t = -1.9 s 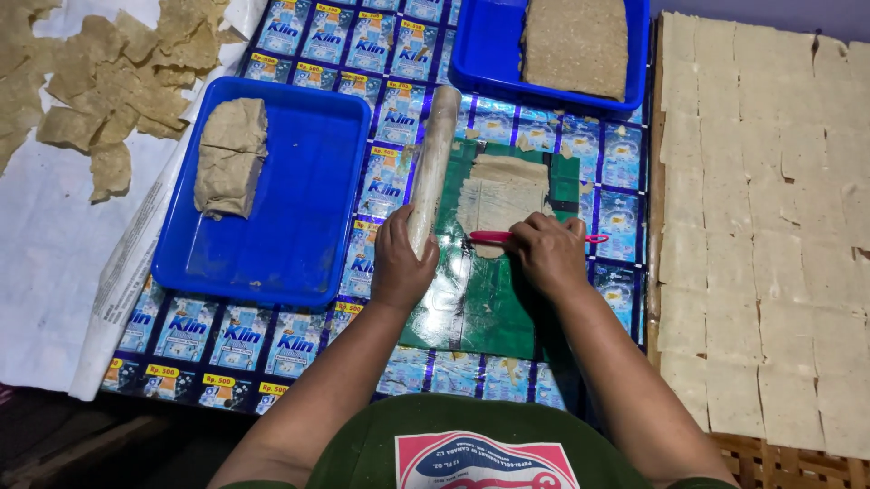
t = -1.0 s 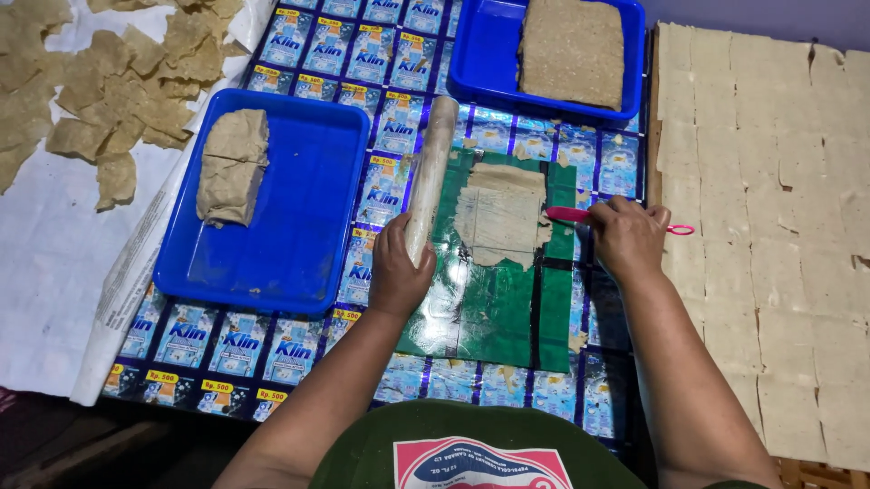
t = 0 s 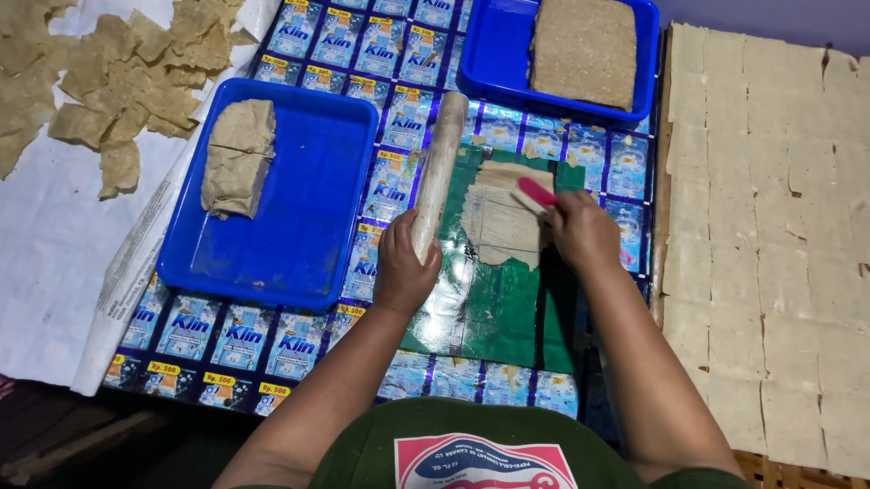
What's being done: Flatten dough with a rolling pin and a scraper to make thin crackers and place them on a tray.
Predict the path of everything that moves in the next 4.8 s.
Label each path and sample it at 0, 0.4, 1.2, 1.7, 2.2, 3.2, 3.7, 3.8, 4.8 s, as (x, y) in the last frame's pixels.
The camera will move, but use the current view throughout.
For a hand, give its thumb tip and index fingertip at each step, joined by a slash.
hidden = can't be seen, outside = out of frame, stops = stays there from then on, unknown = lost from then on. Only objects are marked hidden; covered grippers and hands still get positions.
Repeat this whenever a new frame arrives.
pink plastic scraper: (557, 206) (562, 260) (606, 281) (610, 262) (611, 280) stops
thin square dough piece: hidden (514, 228) (514, 228) (528, 230) (474, 204) (803, 318) outside outside outside
left hand: (433, 242)/(417, 212) (434, 243)/(419, 213) (481, 240)/(471, 208) (530, 242)/(532, 223) (475, 199)/(473, 193) (577, 317)/(578, 286) stops
right hand: (550, 214)/(556, 208) (557, 259)/(567, 271) (605, 288)/(579, 269) (606, 267)/(584, 252) (562, 267)/(559, 246) (860, 337)/(869, 340) outside outside outside

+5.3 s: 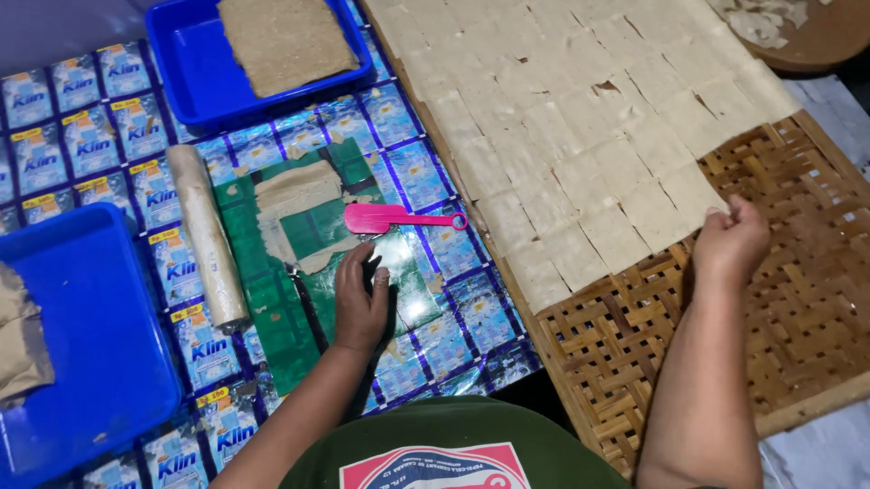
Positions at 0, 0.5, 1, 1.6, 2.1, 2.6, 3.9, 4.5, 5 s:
pale rolling pin: (208, 236) (208, 236) (208, 236) (208, 236) (208, 236) (208, 236) (305, 209) stops
pink plastic scraper: (402, 219) (400, 224) (399, 157) (319, 148) (362, 187) (353, 196) (302, 232) stops
thin ragged dough sheet: (298, 192) (298, 192) (298, 192) (281, 173) (273, 188) (270, 193) (212, 201) stops
thin square dough piece: (692, 194) (654, 217) stops
left hand: (386, 271)/(372, 247) (313, 267)/(310, 250) (243, 218)/(241, 187) (273, 195)/(273, 174) (265, 229)/(256, 202) (270, 228)/(296, 193) (259, 189)/(241, 174) (244, 193)/(241, 211) (238, 197)/(230, 178)
right hand: (716, 220)/(732, 205) (419, 245)/(406, 221) (406, 160)/(409, 154) (350, 154)/(347, 151) (383, 203)/(387, 190) (393, 218)/(368, 197) (323, 175)/(325, 141) (330, 176)/(350, 186) (321, 172)/(324, 145)

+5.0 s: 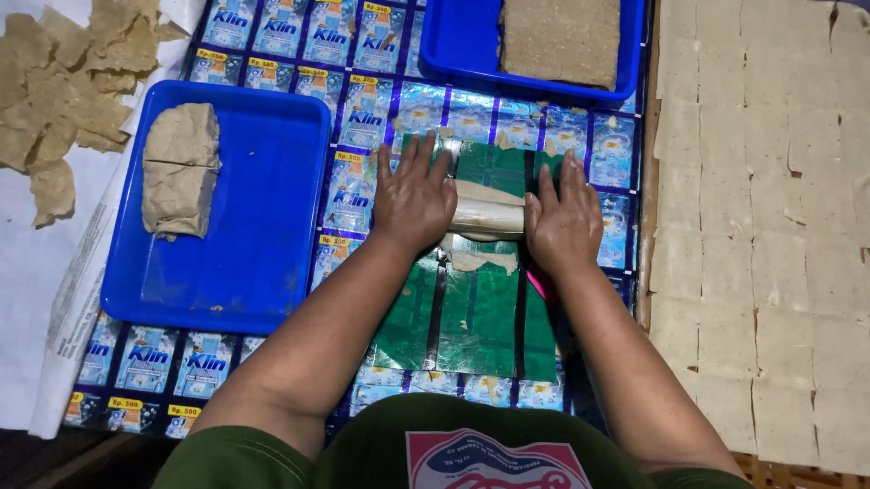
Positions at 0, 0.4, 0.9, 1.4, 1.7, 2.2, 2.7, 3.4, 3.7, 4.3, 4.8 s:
pale rolling pin: (487, 217) (483, 236) (489, 201) (474, 225) (474, 239) (475, 247) (494, 236) (481, 226) (483, 201) (480, 236) (474, 235)
left hand: (447, 182)/(445, 156) (450, 222)/(444, 192) (450, 150)/(443, 114) (437, 210)/(435, 179) (436, 253)/(435, 212) (493, 245)/(504, 212) (465, 214)/(450, 205) (450, 214)/(442, 181) (446, 154)/(437, 123) (433, 250)/(430, 210) (437, 237)/(425, 196)
right hand: (530, 193)/(544, 167) (518, 240)/(548, 200) (532, 162)/(547, 122) (509, 224)/(526, 186) (512, 266)/(524, 212) (492, 306)/(520, 267) (528, 272)/(539, 234) (517, 216)/(548, 185) (523, 159)/(541, 126) (514, 259)/(545, 216) (510, 241)/(542, 201)

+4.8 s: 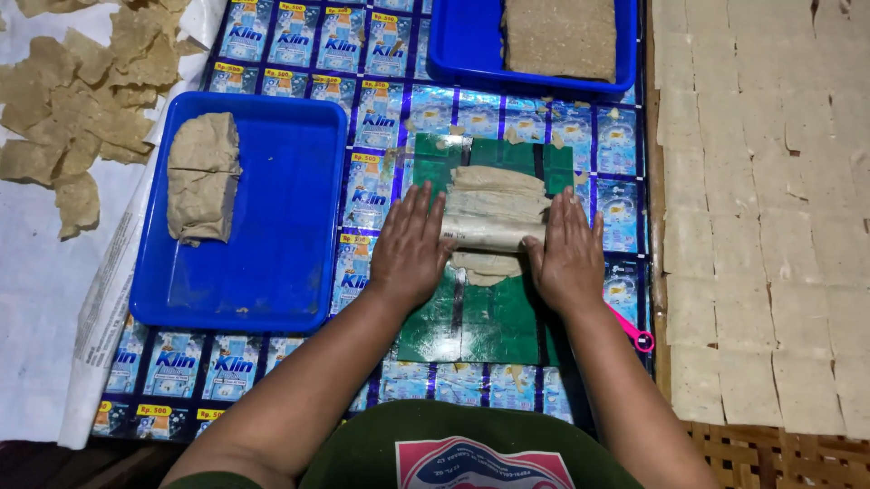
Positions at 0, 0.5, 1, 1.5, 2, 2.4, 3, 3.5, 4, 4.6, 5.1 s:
pale rolling pin: (489, 234) (491, 200) (494, 227) (414, 182) stops
pink plastic scraper: (616, 316) (616, 316) (616, 316) (589, 286) (547, 302) (546, 273) (538, 227) (473, 295) (471, 265) (497, 219) (614, 248)
left hand: (455, 237)/(441, 196) (464, 152)/(446, 120) (446, 256)/(437, 220) (414, 250)/(390, 219) stops
right hand: (526, 238)/(557, 197) (529, 154)/(553, 118) (577, 268)/(585, 244) (587, 302)/(595, 294) (539, 312)/(549, 320) (541, 285)/(548, 289) (535, 236)/(547, 238) (470, 311)/(483, 300) (468, 278)/(479, 276) (497, 232)/(505, 223) (603, 260)/(599, 254)

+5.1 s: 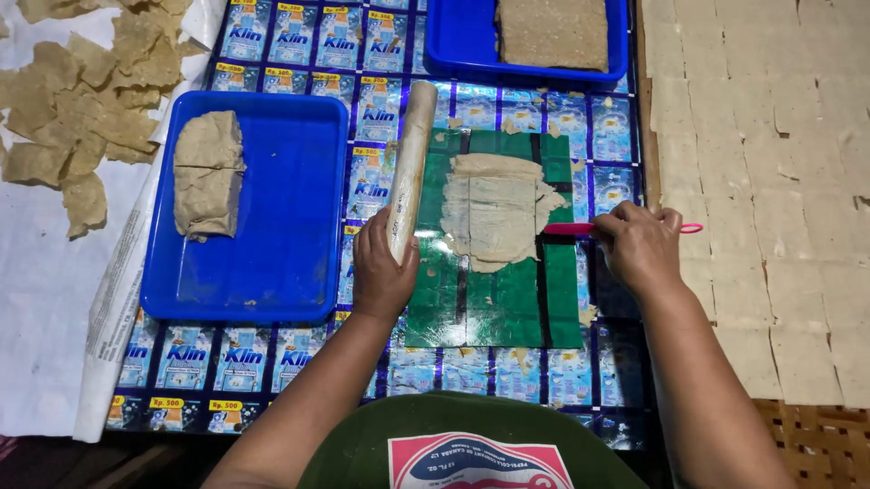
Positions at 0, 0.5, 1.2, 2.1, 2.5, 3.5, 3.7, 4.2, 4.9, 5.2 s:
pink plastic scraper: (614, 230) (555, 226) (596, 267) (610, 204) (591, 190) (553, 168) (594, 194) (555, 277) (505, 278) (527, 294)
right hand: (604, 243)/(600, 237) (542, 236)/(538, 234) (586, 270)/(578, 250) (597, 203)/(597, 204) (580, 190)/(581, 198) (546, 174)/(529, 161) (586, 194)/(569, 183) (546, 279)/(550, 284) (512, 304)/(502, 260) (534, 310)/(518, 276)

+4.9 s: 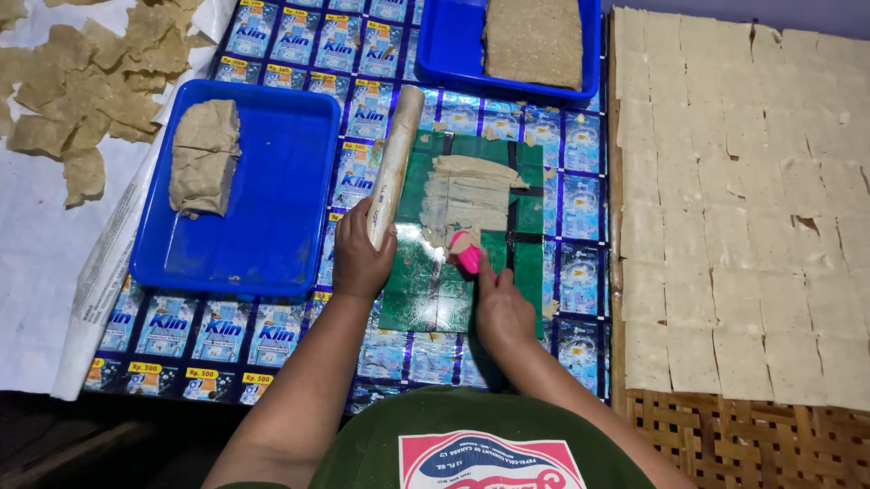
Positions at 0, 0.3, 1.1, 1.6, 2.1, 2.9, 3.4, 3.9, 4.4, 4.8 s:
pink plastic scraper: (484, 273) (504, 289) (558, 270) (556, 238) (563, 248) (555, 246) stops
thin square dough piece: (477, 208) (477, 208) (477, 208) (496, 207) (438, 180) (523, 232) (586, 271) (612, 274) (673, 319) outside
left hand: (391, 229)/(372, 202) (391, 230)/(372, 202) (409, 217)/(394, 187) (500, 234)/(498, 198) (427, 167)/(429, 163) (492, 209)/(507, 207) (572, 251)/(581, 245) (579, 250)/(610, 252) (621, 295)/(627, 282) (587, 316)/(589, 272)
right hand: (489, 298)/(482, 256) (510, 305)/(496, 272) (571, 291)/(554, 259) (550, 243)/(533, 231) (552, 271)/(553, 240) (568, 248)/(556, 235) (643, 285)/(632, 263) (648, 299)/(639, 287) (721, 324)/(719, 323) outside

